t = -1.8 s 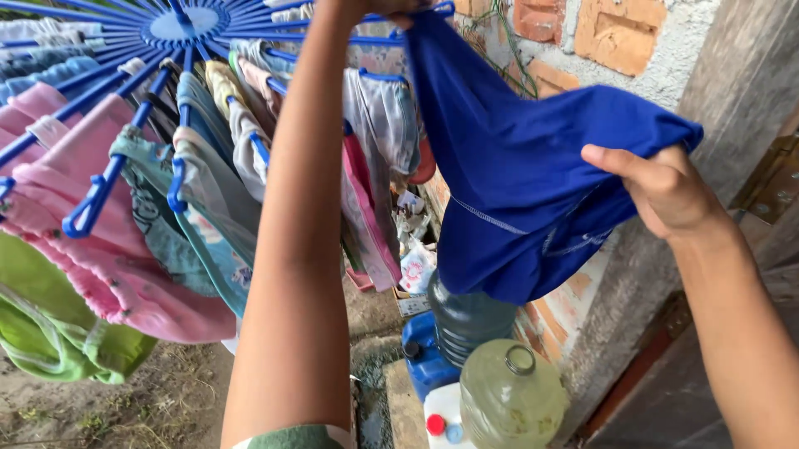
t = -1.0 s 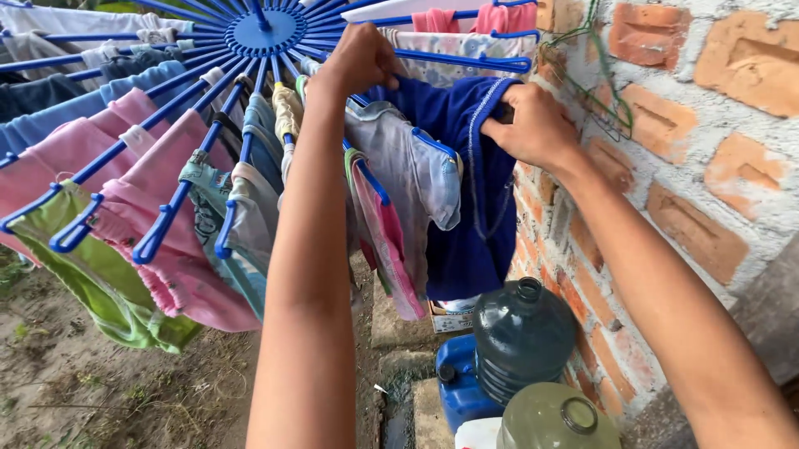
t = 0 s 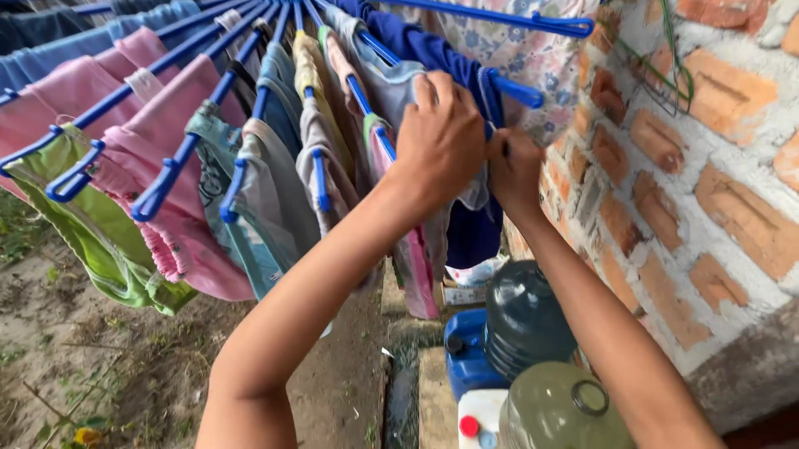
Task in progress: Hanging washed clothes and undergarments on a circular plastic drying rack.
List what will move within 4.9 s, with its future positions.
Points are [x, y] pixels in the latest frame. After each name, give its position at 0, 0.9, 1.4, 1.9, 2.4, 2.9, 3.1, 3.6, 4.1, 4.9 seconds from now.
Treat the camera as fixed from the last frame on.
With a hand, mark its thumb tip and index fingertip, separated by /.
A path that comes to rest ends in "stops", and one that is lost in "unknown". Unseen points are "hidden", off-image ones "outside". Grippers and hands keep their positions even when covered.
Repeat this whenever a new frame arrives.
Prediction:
left hand: [505, 150]/[452, 91] outside outside outside outside outside outside outside outside outside
right hand: [492, 138]/[497, 141] outside outside outside outside outside outside outside outside outside

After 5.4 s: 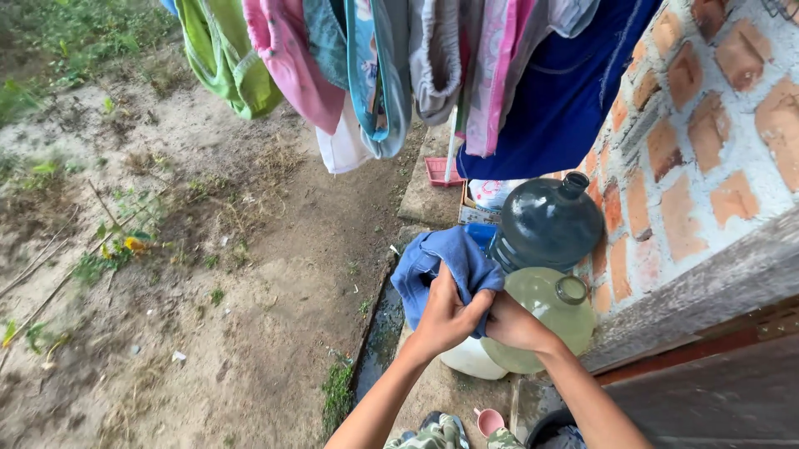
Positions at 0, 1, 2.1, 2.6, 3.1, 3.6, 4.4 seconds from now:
slate blue garment: [444, 268] [498, 239] [567, 132] [554, 114] [505, 163] [582, 385] [602, 404]
left hand: [488, 289]/[471, 251] [446, 185]/[441, 176] unknown
right hand: [473, 316]/[462, 292] [639, 190]/[645, 181] [701, 184]/[719, 163] [739, 241]/[770, 224] [687, 278]/[701, 268] [634, 436]/[636, 427] outside

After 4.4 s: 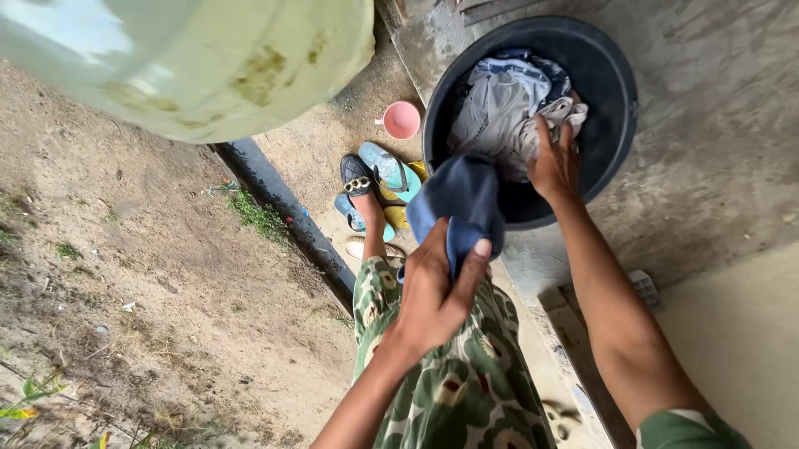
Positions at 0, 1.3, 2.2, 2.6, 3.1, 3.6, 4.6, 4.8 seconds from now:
slate blue garment: [458, 212] [479, 179] [457, 165] [457, 165] [457, 165] [457, 165] [457, 165] hidden
white underwear with lettered waistband: [556, 125] [580, 178] [585, 218] [563, 196] [673, 304] outside hidden hidden
grey-beige striped underwear: [497, 122] [497, 122] [517, 157] [495, 132] [489, 104] [528, 131] hidden hidden
dark navy underwear: hidden hidden hidden hidden [514, 300] [581, 420] hidden hidden
left hand: [485, 244]/[470, 255] [516, 208]/[496, 203] [556, 218]/[555, 195] [520, 208]/[525, 190] [497, 198]/[531, 190] [611, 283]/[648, 273] unknown
right hand: [534, 160]/[539, 117] [601, 175]/[615, 159] [597, 235]/[617, 220] [612, 228]/[630, 220] outside unknown

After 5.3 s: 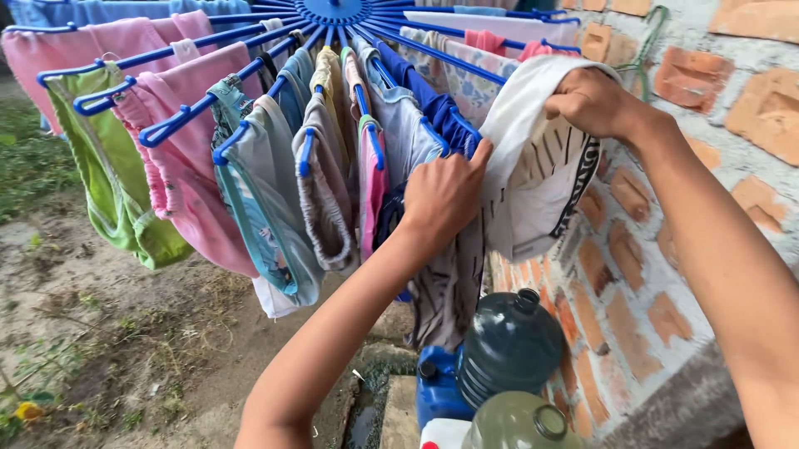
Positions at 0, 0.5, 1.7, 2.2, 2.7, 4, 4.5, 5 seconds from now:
white underwear with lettered waistband: [539, 156] [431, 162] [415, 142] [405, 167] [345, 82] stops
grey-beige striped underwear: [443, 287] [365, 294] [354, 293] [346, 285] [334, 278] [384, 216] [403, 199] [386, 168]
dark navy underwear: [391, 218] [295, 244] [284, 243] [278, 246] hidden [334, 269] [321, 265] [318, 256]
blue circular plastic drying rack: [335, 7] [326, 13] [339, 19] [328, 8] [349, 41] [361, 86] [356, 14] [341, 3]
left hand: [465, 178]/[481, 142] [371, 196]/[380, 146] [358, 194]/[355, 150] [351, 194]/[344, 154] [352, 183]/[347, 156] [347, 147]/[351, 143] [343, 143]/[327, 158] [335, 147]/[323, 149]
right hand: [551, 107]/[551, 116] [473, 135]/[462, 134] [441, 76]/[420, 52] [426, 58]/[398, 66] [400, 168]/[399, 152] [414, 241]/[446, 201] [438, 169]/[430, 123] [410, 142]/[417, 81]

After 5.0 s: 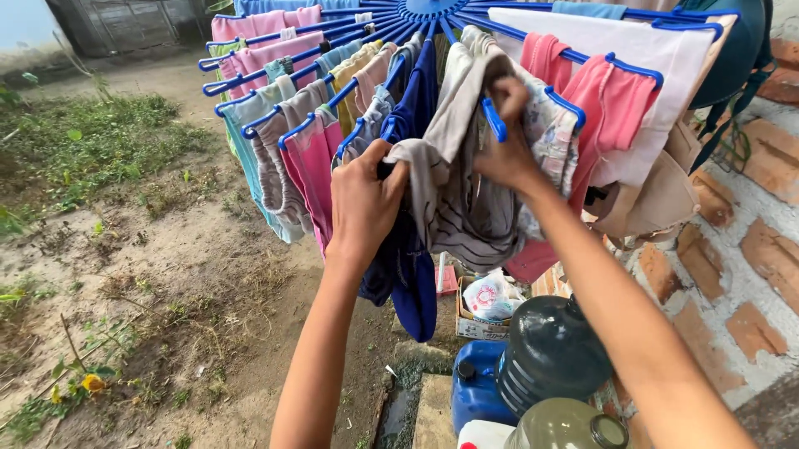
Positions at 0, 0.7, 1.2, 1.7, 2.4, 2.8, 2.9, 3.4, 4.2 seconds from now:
grey-beige striped underwear: [462, 181] [448, 201] [447, 243] [443, 231] [603, 215] stops
dark navy underwear: [381, 268] [367, 267] [352, 273] [371, 278] [454, 286] [510, 298] [528, 310] [530, 292] [516, 289]
blue circular plastic drying rack: [428, 6] [433, 56] [423, 63] [424, 46] [423, 67] [434, 81] stops
left hand: [405, 157]/[390, 157] [390, 201]/[395, 150] [387, 193]/[377, 155] [401, 178]/[381, 139] [488, 167]/[454, 127] [531, 217]/[503, 188] [525, 269]/[502, 225] [527, 232]/[512, 236] [501, 246]/[504, 246]
right hand: [473, 149]/[488, 86] [482, 154]/[489, 171] [485, 208]/[492, 198] [466, 225]/[472, 210] [489, 260]/[519, 211] [533, 250]/[530, 240] [544, 248]/[540, 239] [570, 279]/[571, 272] [585, 265]/[559, 255]

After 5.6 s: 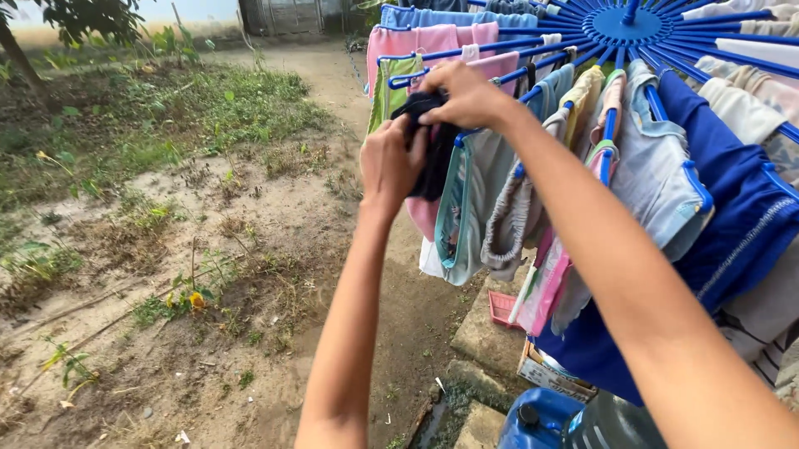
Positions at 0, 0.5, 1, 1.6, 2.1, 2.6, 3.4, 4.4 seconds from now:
royal blue shorts: [712, 218] [712, 218] [712, 218] [712, 218] [712, 218] [712, 218] [712, 218] [469, 161]
dark navy underwear: [428, 140] [445, 131] [438, 129] [408, 153] [427, 154] [427, 160] [411, 128] [411, 128]
blue circular plastic drying rack: [627, 25] [606, 25] [583, 33] [582, 30] [582, 30] [582, 30] [591, 31] outside
left hand: [416, 127]/[405, 119] [419, 114]/[419, 116] [405, 111]/[407, 116] [434, 118]/[428, 106] [456, 116]/[453, 114] [448, 131]/[444, 121] [424, 122]/[393, 96] [459, 125]/[458, 110]
right hand: [424, 124]/[422, 99] [449, 107]/[462, 85] [458, 91]/[455, 74] [443, 104]/[434, 92] [469, 96]/[468, 95] [453, 118]/[448, 106] [780, 116]/outside outside

